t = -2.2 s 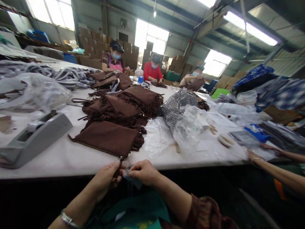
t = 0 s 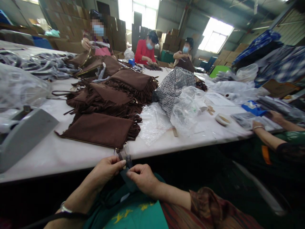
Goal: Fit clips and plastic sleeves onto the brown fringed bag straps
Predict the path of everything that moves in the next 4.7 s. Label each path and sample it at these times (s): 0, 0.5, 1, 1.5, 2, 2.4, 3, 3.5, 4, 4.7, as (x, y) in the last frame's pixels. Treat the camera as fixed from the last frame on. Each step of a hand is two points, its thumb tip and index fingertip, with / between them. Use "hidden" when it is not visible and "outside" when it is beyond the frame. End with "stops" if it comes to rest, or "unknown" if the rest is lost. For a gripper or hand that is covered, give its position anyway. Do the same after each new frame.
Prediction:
right hand: (128, 173)/(125, 177) (129, 174)/(127, 176) (129, 174)/(126, 176) (128, 175)/(127, 177) (128, 174)/(128, 179) (128, 173)/(127, 179) (128, 173)/(126, 177) (127, 175)/(127, 179) (127, 175)/(126, 177) (124, 169)/(124, 173)

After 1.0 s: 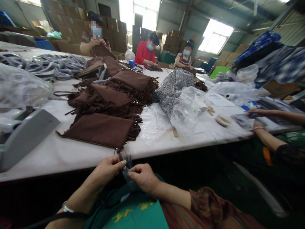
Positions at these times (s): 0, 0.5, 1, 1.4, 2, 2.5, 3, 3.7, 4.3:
small clear plastic sleeve: (128, 177) (129, 178) (129, 179) (130, 179) (130, 179) (129, 180) (130, 179) (126, 175) (122, 173)
left hand: (129, 161)/(121, 167) (129, 161)/(123, 167) (129, 162)/(122, 168) (129, 161)/(122, 168) (129, 161)/(123, 167) (128, 161)/(123, 167) (128, 161)/(122, 167) (125, 158)/(121, 167) (121, 170)/(120, 175)
right hand: (129, 174)/(126, 176) (128, 175)/(127, 177) (129, 174)/(128, 179) (128, 173)/(127, 178) (128, 173)/(127, 177) (127, 175)/(127, 178) (128, 174)/(127, 176) (124, 169)/(124, 173) (119, 166)/(120, 170)

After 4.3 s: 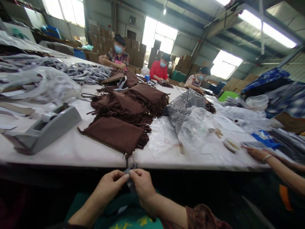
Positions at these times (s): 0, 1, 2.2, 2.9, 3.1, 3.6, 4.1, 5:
small clear plastic sleeve: (130, 178) (122, 172) (120, 170) (119, 173) (119, 172) (118, 173) (121, 173) (124, 169)
left hand: (130, 175)/(126, 181) (122, 162)/(121, 169) (120, 157)/(121, 160) (124, 152)/(125, 157) (125, 153)/(125, 157) (125, 153)/(124, 158) (125, 154)/(124, 157) (126, 164)/(122, 172)
right hand: (129, 170)/(127, 175) (121, 176)/(123, 181) (118, 171)/(120, 177) (121, 170)/(122, 174) (120, 168)/(121, 172) (122, 174)/(119, 174) (125, 170)/(124, 173) (125, 165)/(127, 170)

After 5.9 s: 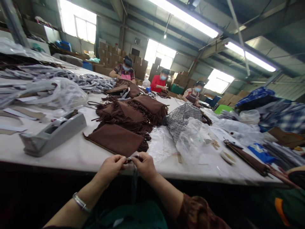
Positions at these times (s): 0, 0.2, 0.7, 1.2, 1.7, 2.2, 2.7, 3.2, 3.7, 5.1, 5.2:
small clear plastic sleeve: (130, 160) (133, 154) (134, 150) (137, 145) (137, 143) (141, 145) (141, 144) (133, 161) (122, 176) (122, 167) (122, 166)
left hand: (128, 158)/(128, 162) (127, 161)/(127, 160) (129, 158)/(130, 157) (130, 156)/(132, 154) (132, 156)/(134, 155) (131, 156)/(133, 154) (132, 156)/(133, 155) (128, 163)/(130, 161) (128, 170)/(128, 177) (128, 165)/(125, 172) (129, 165)/(125, 171)
right hand: (133, 158)/(131, 161) (134, 153)/(134, 157) (138, 145)/(137, 151) (139, 142)/(138, 145) (133, 146)/(135, 150) (140, 142)/(139, 146) (138, 144)/(136, 148) (130, 161)/(129, 161) (127, 170)/(126, 167) (126, 164)/(127, 163) (126, 164)/(127, 163)

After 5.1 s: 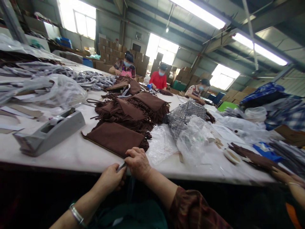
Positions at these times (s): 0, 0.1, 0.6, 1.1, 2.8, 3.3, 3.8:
small clear plastic sleeve: (121, 167) (121, 166) (123, 164) (124, 161) (120, 168) hidden hidden
left hand: (127, 166)/(124, 172) (128, 165)/(124, 171) (131, 162)/(124, 169) (124, 164)/(122, 166) (125, 165)/(119, 173) (123, 166)/(121, 172) (121, 168)/(124, 170)
right hand: (125, 164)/(126, 163) (125, 164)/(126, 163) (126, 162)/(127, 161) (132, 157)/(130, 157) (125, 166)/(122, 163) (121, 168)/(120, 167) (120, 166)/(118, 165)

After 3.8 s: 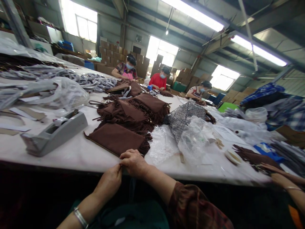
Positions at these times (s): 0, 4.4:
left hand: (123, 168)/(126, 170) (123, 167)/(121, 177)

